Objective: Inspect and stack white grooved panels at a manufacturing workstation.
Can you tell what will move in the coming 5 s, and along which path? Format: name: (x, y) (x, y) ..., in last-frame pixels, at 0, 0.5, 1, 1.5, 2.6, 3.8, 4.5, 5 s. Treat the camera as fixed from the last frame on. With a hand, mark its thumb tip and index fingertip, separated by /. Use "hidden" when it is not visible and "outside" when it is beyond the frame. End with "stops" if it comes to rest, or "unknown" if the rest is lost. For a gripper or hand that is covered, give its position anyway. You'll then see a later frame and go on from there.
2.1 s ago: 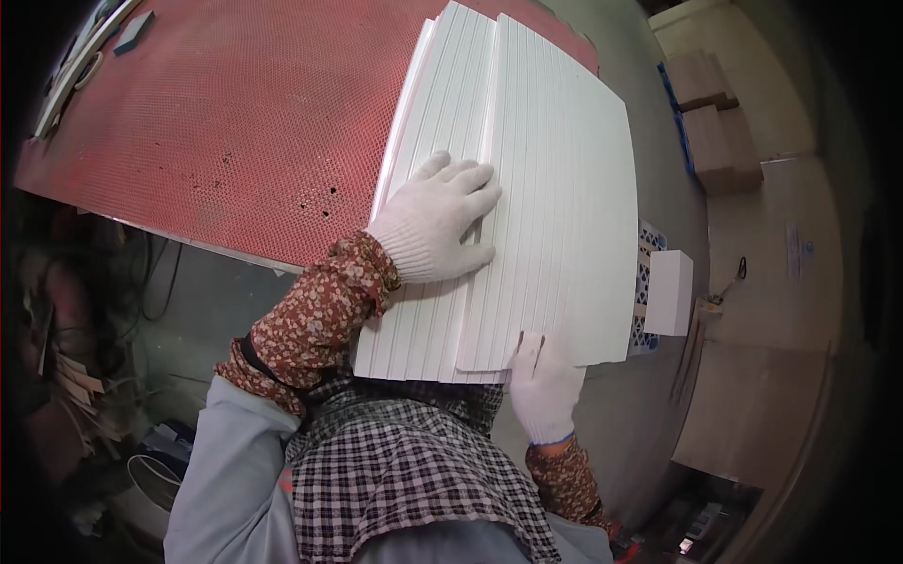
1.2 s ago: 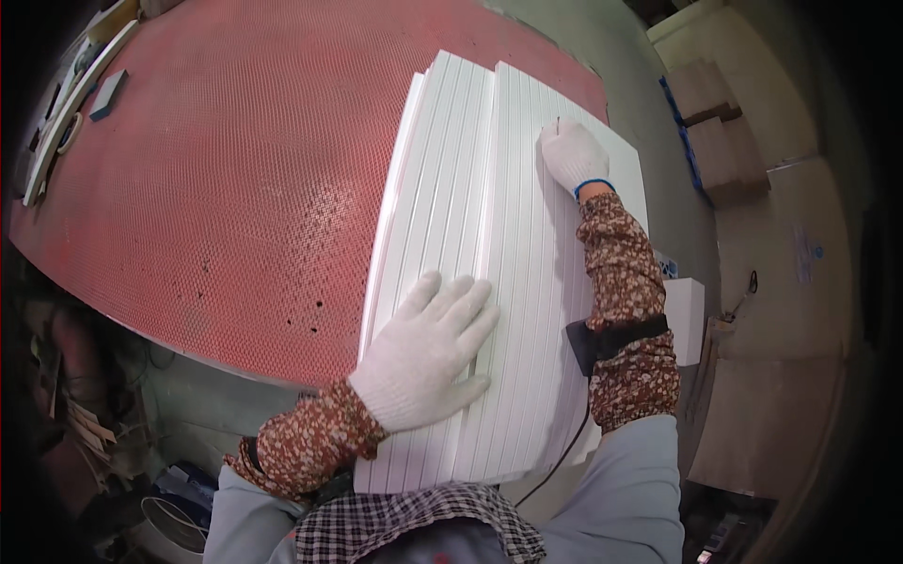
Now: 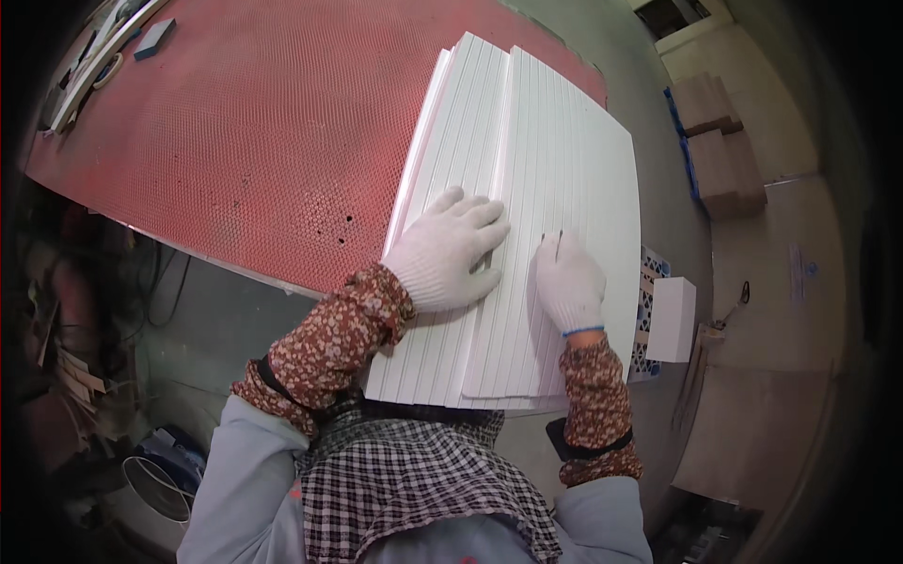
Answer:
small sanding block: (552, 241) (512, 397) (540, 352) (567, 65) (548, 162) (551, 118) (573, 97) (559, 164)
left hand: (489, 269)/(495, 233) (479, 271)/(481, 238) (505, 273)/(510, 233) (495, 290)/(508, 235) (488, 267)/(494, 236) (497, 269)/(504, 225) (505, 367)/(518, 330) (497, 255)/(508, 231)
right hand: (548, 241)/(556, 253) (508, 392)/(513, 401) (534, 353)/(543, 362) (569, 66)/(573, 74) (547, 158)/(557, 172) (550, 116)/(555, 128) (577, 96)/(577, 101) (559, 163)/(565, 176)

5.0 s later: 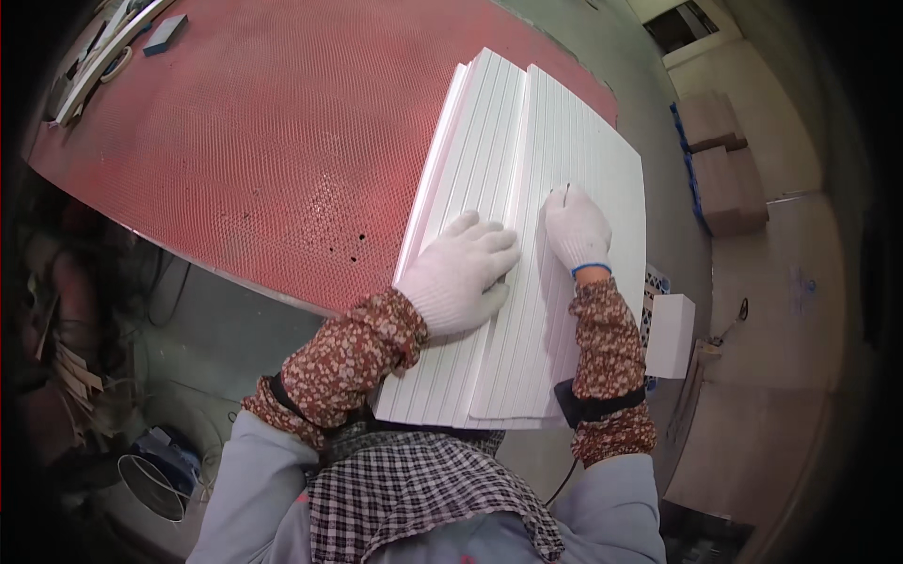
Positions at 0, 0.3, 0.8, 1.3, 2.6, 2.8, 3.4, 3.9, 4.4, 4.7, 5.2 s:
small sanding block: (559, 193) (526, 342) (499, 418) (552, 315) (578, 138) (550, 206) (503, 403) (567, 163) (572, 113) (578, 120) (554, 214)
left hand: (498, 284)/(509, 261) (488, 282)/(496, 260) (488, 284)/(493, 268) (515, 317)/(521, 296) (518, 320)/(530, 299) (497, 282)/(501, 270) (490, 280)/(494, 268) (516, 284)/(526, 264) (505, 375)/(518, 357) (512, 365)/(524, 346) (503, 284)/(509, 272)
right hand: (559, 192)/(565, 204) (524, 343)/(530, 350) (495, 412)/(498, 419) (547, 319)/(553, 325) (578, 135)/(580, 141) (549, 204)/(554, 218) (500, 398)/(505, 405) (567, 159)/(572, 172) (572, 113)/(573, 118) (576, 122)/(578, 126) (553, 210)/(559, 224)

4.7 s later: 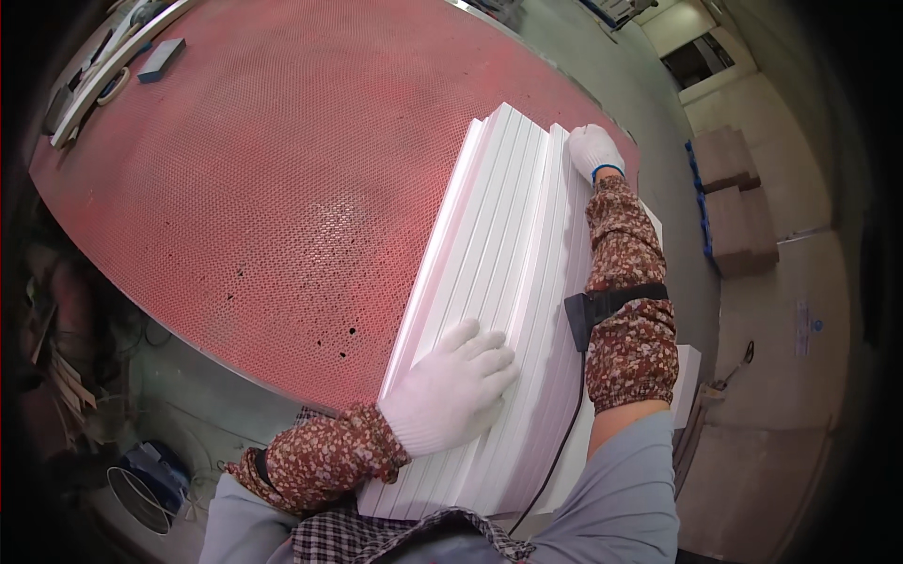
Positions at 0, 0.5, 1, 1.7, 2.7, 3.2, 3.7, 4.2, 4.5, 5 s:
small sanding block: (577, 133) (549, 225) (477, 448) (504, 321) (558, 132) (539, 207) (474, 431) (524, 286) (551, 156) (576, 122)
left hand: (495, 391)/(509, 369) (487, 296)/(494, 284) (471, 293)/(470, 283) (471, 284)/(469, 271) (498, 386)/(504, 370) (481, 298)/(487, 286) (473, 283)/(474, 277) (476, 296)/(482, 283) (463, 353)/(479, 332) (469, 421)/(491, 393)
right hand: (575, 134)/(576, 140) (548, 220)/(554, 238) (474, 443)/(477, 448) (493, 321)/(504, 337) (553, 133)/(557, 138) (537, 202)/(546, 219) (469, 426)/(474, 430) (514, 288)/(524, 302) (544, 154)/(552, 168) (564, 121)/(570, 127)

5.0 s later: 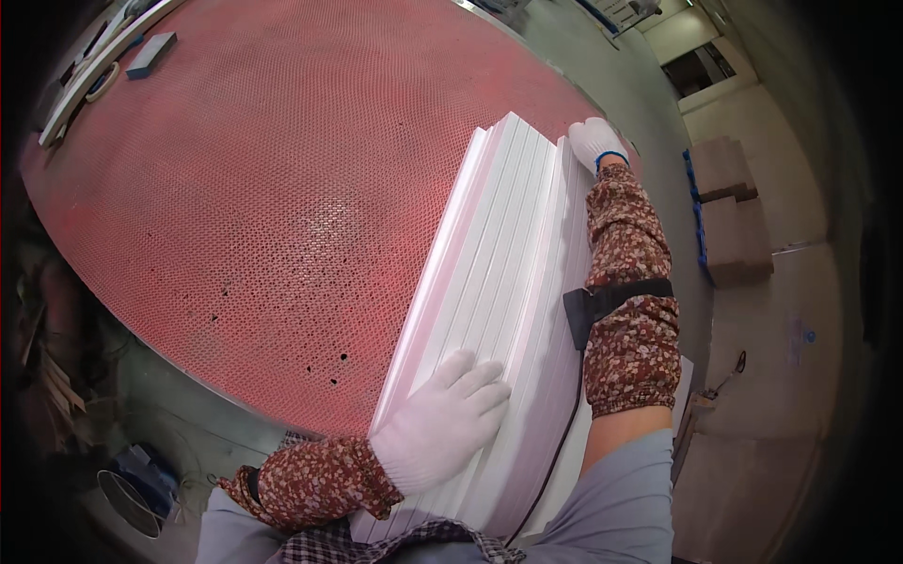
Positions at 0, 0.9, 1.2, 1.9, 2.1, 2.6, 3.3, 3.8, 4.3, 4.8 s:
white grooved panel: (560, 327) (560, 327) (560, 327) (559, 275) (559, 272) (531, 276) (447, 256) (269, 179) (237, 172) (234, 179)
small sanding block: (576, 127) (503, 341) (479, 429) (605, 369) (583, 361) (591, 369) (540, 352) (382, 278) (383, 334) (403, 322)
left hand: (477, 419)/(494, 397) (479, 292)/(484, 285) (485, 282)/(485, 282) (470, 356)/(463, 326) (461, 343)/(449, 310) (448, 365)/(437, 319) (322, 316)/(311, 271) (132, 277)/(137, 256) (165, 302)/(160, 289) (256, 313)/(272, 301)
right hand: (564, 127)/(570, 130) (496, 340)/(502, 350) (477, 420)/(482, 426) (609, 368)/(602, 373) (592, 359)/(586, 364) (598, 364)/(588, 369) (550, 348)/(536, 357) (383, 282)/(396, 284) (377, 333)/(387, 325) (394, 325)/(404, 320)

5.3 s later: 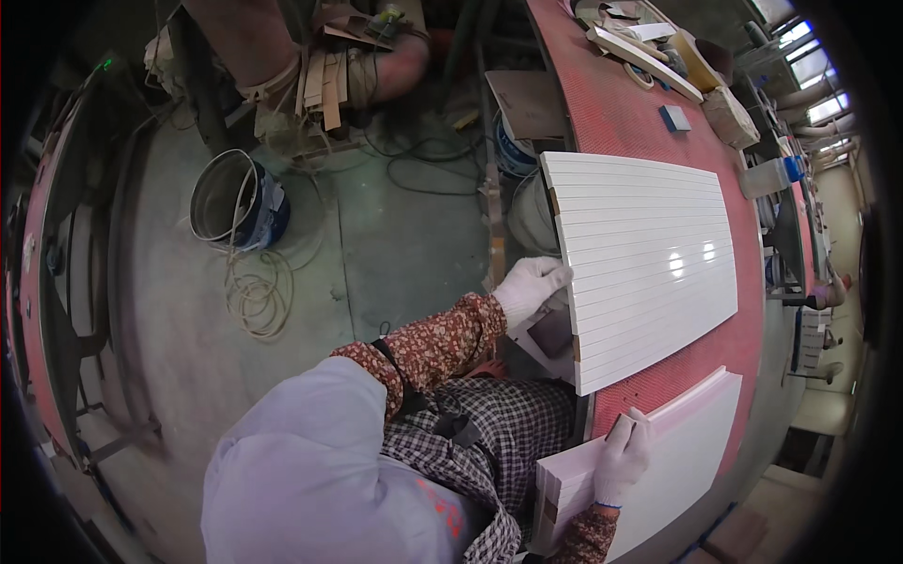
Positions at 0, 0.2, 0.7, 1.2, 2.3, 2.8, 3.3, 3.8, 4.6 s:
white grooved panel: (677, 472) (677, 472) (677, 472) (677, 472) (672, 481) (691, 485) (692, 447) (689, 456) (672, 464)
small sanding block: (624, 426) (616, 430) (610, 499) outside (562, 558) (674, 504) (720, 453) (687, 488) outside
left hand: (574, 271)/(574, 284) (556, 248)/(558, 259) (595, 360)/(592, 357) (627, 355)/(635, 327) (658, 394)/(665, 352) (646, 414)/(652, 367) (627, 392)/(644, 354) (645, 390)/(654, 362) (658, 374)/(659, 347)
right hand: (627, 422)/(623, 425) (621, 426)/(618, 425) (619, 497)/(605, 498) outside (568, 556)/(557, 563) (678, 503)/(670, 509) (724, 453)/(716, 457) (695, 487)/(684, 493) outside

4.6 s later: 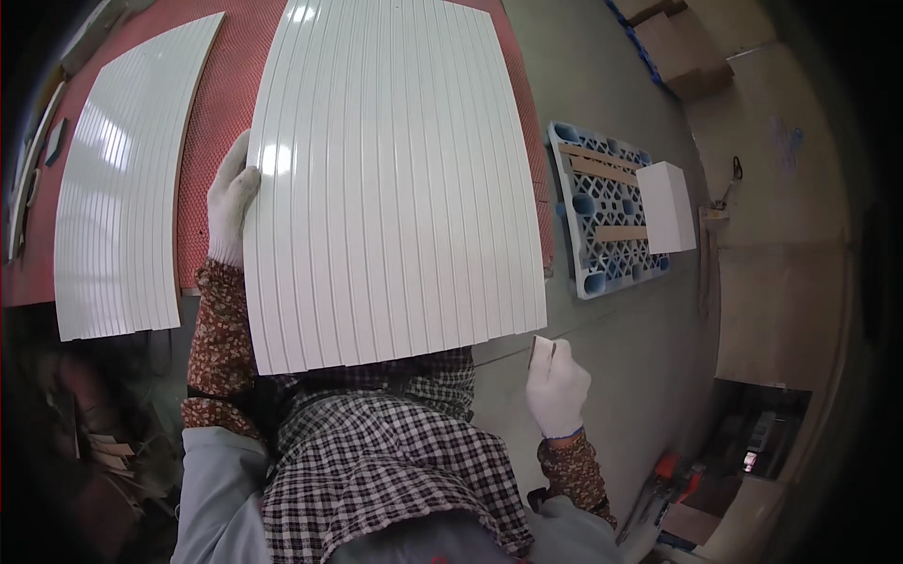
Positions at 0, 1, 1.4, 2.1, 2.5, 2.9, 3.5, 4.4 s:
white grooved panel: (395, 172) (391, 148) (397, 129) (398, 167) (396, 175) (398, 178) (394, 172) (388, 138)
small sanding block: (543, 350) (520, 69) (522, 3) (536, 143) (539, 342) (528, 345) (526, 189) (496, 27)
left hand: (262, 162)/(253, 134) (254, 202)/(247, 154) (259, 212)/(250, 164) (259, 189)/(257, 140) (261, 174)/(257, 138) (263, 167)/(258, 130) (259, 196)/(248, 152) (273, 207)/(267, 156)
right hand: (538, 347)/(542, 359) (524, 70)/(533, 81) outside/(529, 7) (538, 134)/(546, 148) (533, 338)/(540, 347) (526, 340)/(532, 355) (527, 182)/(536, 195) (494, 22)/(502, 32)

